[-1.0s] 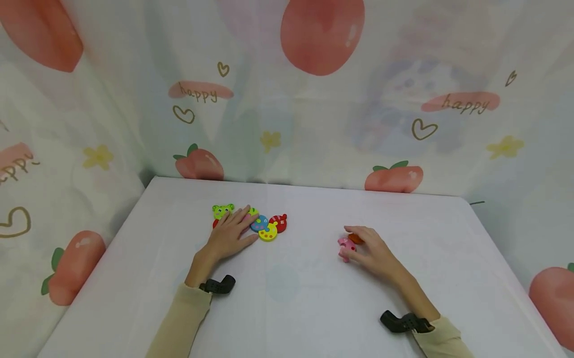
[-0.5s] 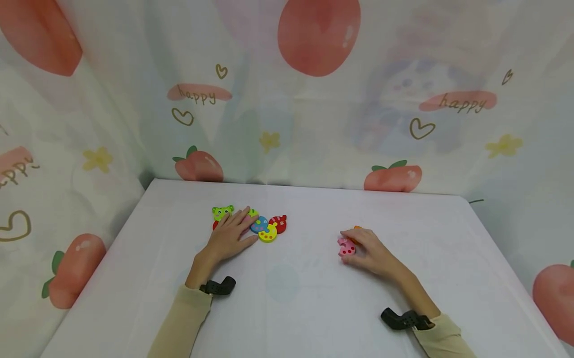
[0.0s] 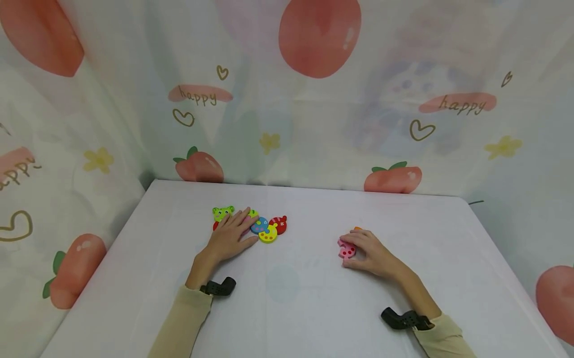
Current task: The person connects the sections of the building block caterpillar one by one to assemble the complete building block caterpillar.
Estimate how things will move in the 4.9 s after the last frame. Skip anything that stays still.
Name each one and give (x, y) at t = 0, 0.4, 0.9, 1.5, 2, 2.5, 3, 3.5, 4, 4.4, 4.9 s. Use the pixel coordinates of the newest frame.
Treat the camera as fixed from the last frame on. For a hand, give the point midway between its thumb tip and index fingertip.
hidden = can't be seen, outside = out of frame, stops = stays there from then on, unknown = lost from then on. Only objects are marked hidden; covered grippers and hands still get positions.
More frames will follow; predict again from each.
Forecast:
pink dotted caterpillar block: (347, 250) (347, 249) (346, 248) (311, 218) (293, 214) (289, 216) stops
right hand: (352, 251) (352, 251) (350, 248) (316, 218) (300, 214) (297, 215) (295, 215) stops

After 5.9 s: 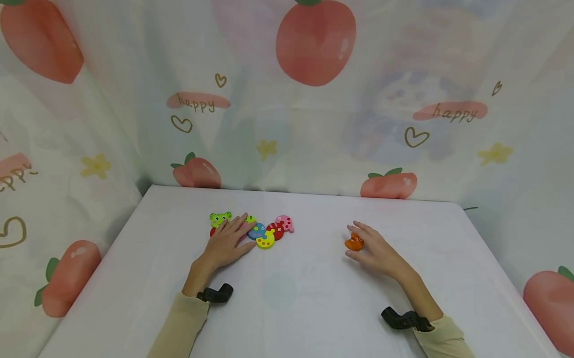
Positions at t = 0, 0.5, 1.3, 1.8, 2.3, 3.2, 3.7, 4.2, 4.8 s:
orange caterpillar tail block: (355, 243) (355, 243) (355, 242) (338, 233) (295, 229) stops
right hand: (357, 239) (360, 236) (362, 241) (345, 233) (302, 228) stops

